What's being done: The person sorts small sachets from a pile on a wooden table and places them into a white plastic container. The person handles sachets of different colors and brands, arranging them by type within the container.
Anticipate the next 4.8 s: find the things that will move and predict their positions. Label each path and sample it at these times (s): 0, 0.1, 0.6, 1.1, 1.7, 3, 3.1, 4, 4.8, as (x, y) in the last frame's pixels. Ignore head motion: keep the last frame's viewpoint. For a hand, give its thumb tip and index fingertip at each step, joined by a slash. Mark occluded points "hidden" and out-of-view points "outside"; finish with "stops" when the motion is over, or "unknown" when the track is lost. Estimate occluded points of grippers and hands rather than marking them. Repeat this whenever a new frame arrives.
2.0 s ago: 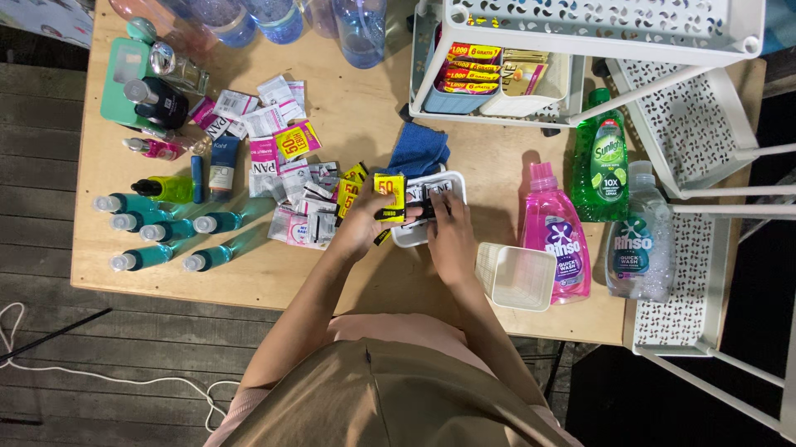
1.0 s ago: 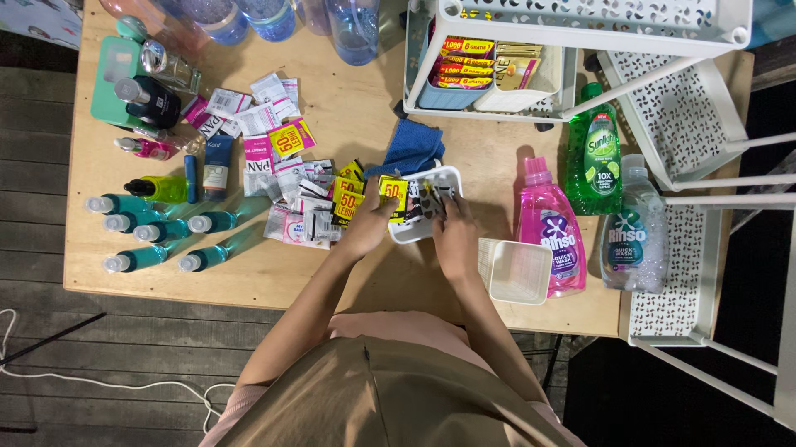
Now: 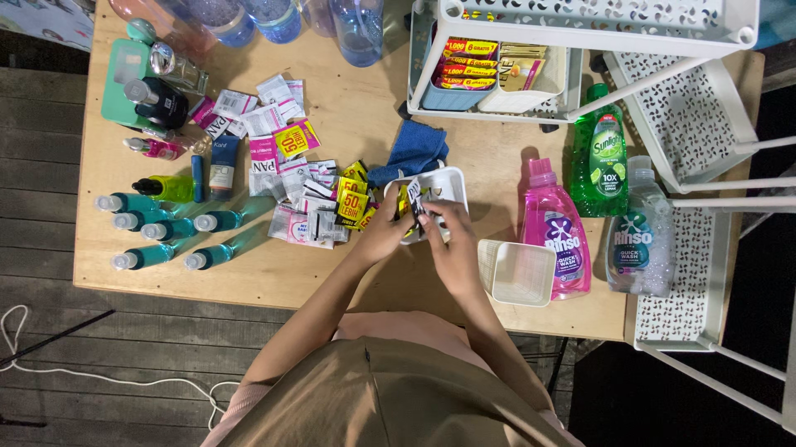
bunch of yellow-and-black sachets: (404, 206) (403, 209) (398, 196) (401, 200) (388, 197) (380, 205) stops
left hand: (417, 212)/(410, 184) (417, 214)/(410, 185) (408, 208)/(406, 184) (408, 212)/(410, 187) (403, 202)/(400, 182) (395, 214)/(380, 189) stops
right hand: (424, 218)/(425, 201) (423, 218)/(447, 192) (426, 214)/(431, 191) (424, 207)/(430, 176) (429, 200)/(438, 177) (409, 211)/(425, 181) (415, 220)/(427, 179) (423, 233)/(409, 184) (417, 239)/(419, 187)

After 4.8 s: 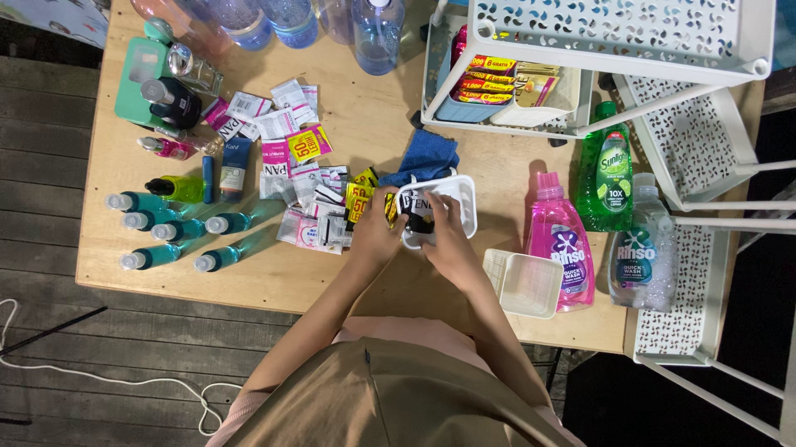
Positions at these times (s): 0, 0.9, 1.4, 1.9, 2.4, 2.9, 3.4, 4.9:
bunch of yellow-and-black sachets: (391, 207) (389, 208) (393, 229) (391, 232) (405, 244) (406, 243) (412, 258) (422, 230)
left hand: (406, 217)/(394, 190) (404, 215)/(393, 190) (395, 243)/(402, 201) (392, 247)/(405, 199) (409, 254)/(396, 203) (415, 257)/(400, 209) (414, 277)/(389, 215) (403, 195)/(431, 203)
right hand: (424, 245)/(429, 194) (414, 219)/(428, 192) (420, 247)/(435, 200) (411, 232)/(428, 191) (413, 232)/(426, 190) (418, 232)/(427, 188) (424, 237)/(432, 206) (408, 254)/(418, 197)

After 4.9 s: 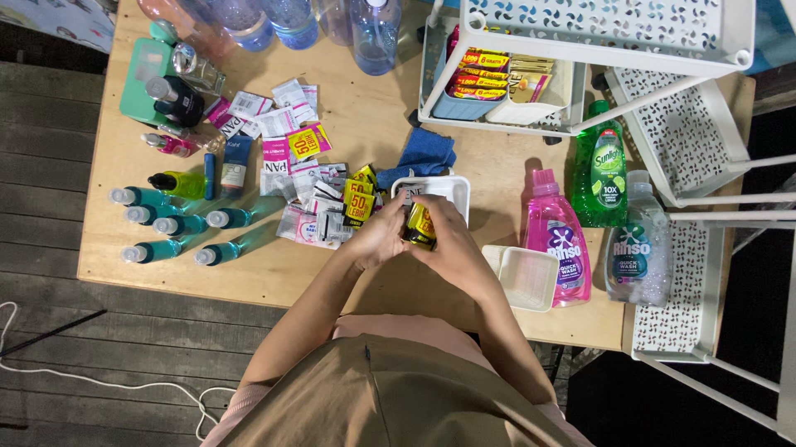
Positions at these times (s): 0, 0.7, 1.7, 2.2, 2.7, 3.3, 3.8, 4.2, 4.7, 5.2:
bunch of yellow-and-black sachets: (419, 226) (417, 234) (448, 211) (443, 210) (445, 208) (442, 194) (444, 195) (443, 192) (445, 199) (448, 202)
left hand: (401, 191)/(429, 200) (415, 202)/(436, 206) (440, 227)/(431, 208) (426, 226)/(430, 204) (426, 228)/(431, 217) (428, 230)/(435, 214) (428, 231)/(437, 211) (428, 234)/(435, 210) (429, 225)/(427, 185) (429, 221)/(431, 181)
right hand: (406, 249)/(415, 193) (408, 258)/(424, 182) (452, 215)/(454, 193) (462, 218)/(454, 193) (459, 212)/(453, 200) (455, 210)/(455, 181) (455, 243)/(451, 199) (445, 232)/(449, 194) (447, 261)/(440, 222) (456, 252)/(446, 223)

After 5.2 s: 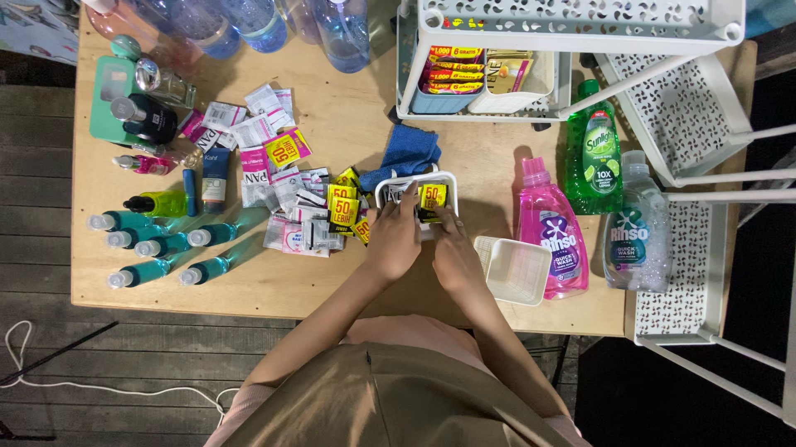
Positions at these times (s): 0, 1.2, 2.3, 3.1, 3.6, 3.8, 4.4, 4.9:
bunch of black-and-white Pantene sachets: (397, 199) (398, 208) (393, 221) (398, 207) (399, 222) (396, 221) (395, 229) (405, 240)
left hand: (415, 221)/(414, 180) (382, 220)/(374, 197) (375, 211)/(368, 185) (390, 175)/(416, 200) (395, 200)/(415, 187) (409, 205)/(419, 194) (408, 228)/(414, 182) (412, 266)/(399, 181)
right hand: (446, 250)/(434, 221) (395, 221)/(417, 184) (395, 234)/(401, 209) (394, 245)/(417, 169) (393, 249)/(399, 187) (392, 252)/(399, 188) (400, 247)/(391, 195) (408, 253)/(396, 232)

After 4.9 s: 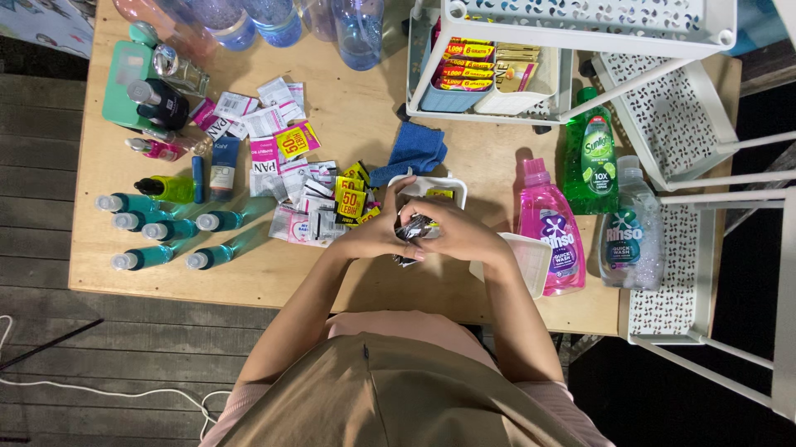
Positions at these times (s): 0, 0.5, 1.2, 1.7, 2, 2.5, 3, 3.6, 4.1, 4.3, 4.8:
bunch of black-and-white Pantene sachets: (414, 232) (412, 205) (422, 203) (413, 206) (410, 205) (411, 209) (415, 203) stops
left hand: (420, 258)/(408, 176) (410, 225)/(401, 199) (414, 221)/(400, 196) (396, 216)/(382, 188) (400, 216)/(390, 194) (399, 215)/(390, 192) (409, 221)/(409, 185) (414, 240)/(415, 197) (341, 212)/(320, 177) (348, 215)/(329, 181) (349, 204)/(343, 188)
right hand: (417, 246)/(406, 225) (409, 216)/(412, 181) (420, 205)/(425, 192) (410, 210)/(428, 185) (407, 217)/(426, 187) (419, 227)/(427, 194) (433, 241)/(430, 213) (430, 247)/(425, 224) (372, 217)/(358, 191) (369, 210)/(362, 167) (371, 214)/(360, 162)

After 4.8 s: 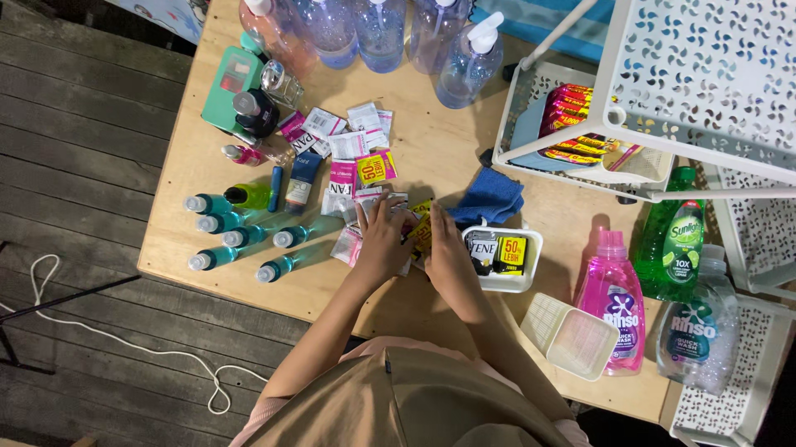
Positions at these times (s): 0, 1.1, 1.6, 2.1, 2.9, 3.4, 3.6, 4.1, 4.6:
bunch of yellow 50% sachets: (420, 227) (415, 215) (410, 212) (387, 196) (419, 245) (414, 238) (412, 238) (438, 247) (460, 261)
single yellow 50% sachet: (435, 265) (435, 265) (435, 265) (435, 265) (436, 262) (436, 249) (440, 244) (468, 260) (513, 257)
left hand: (414, 239)/(412, 223) (407, 218)/(399, 194) (406, 217)/(407, 196) (398, 194)/(401, 172) (419, 253)/(419, 235) (420, 245)/(420, 225) (424, 244)/(423, 225) (460, 260)/(457, 235) (472, 272)/(464, 231)
right hand: (435, 255)/(438, 202) (439, 221)/(427, 193) (433, 229)/(427, 215) (430, 216)/(432, 204) (457, 262)/(454, 239) (447, 241)/(448, 238) (448, 241)/(448, 237) (485, 266)/(494, 249) (524, 284)/(526, 262)

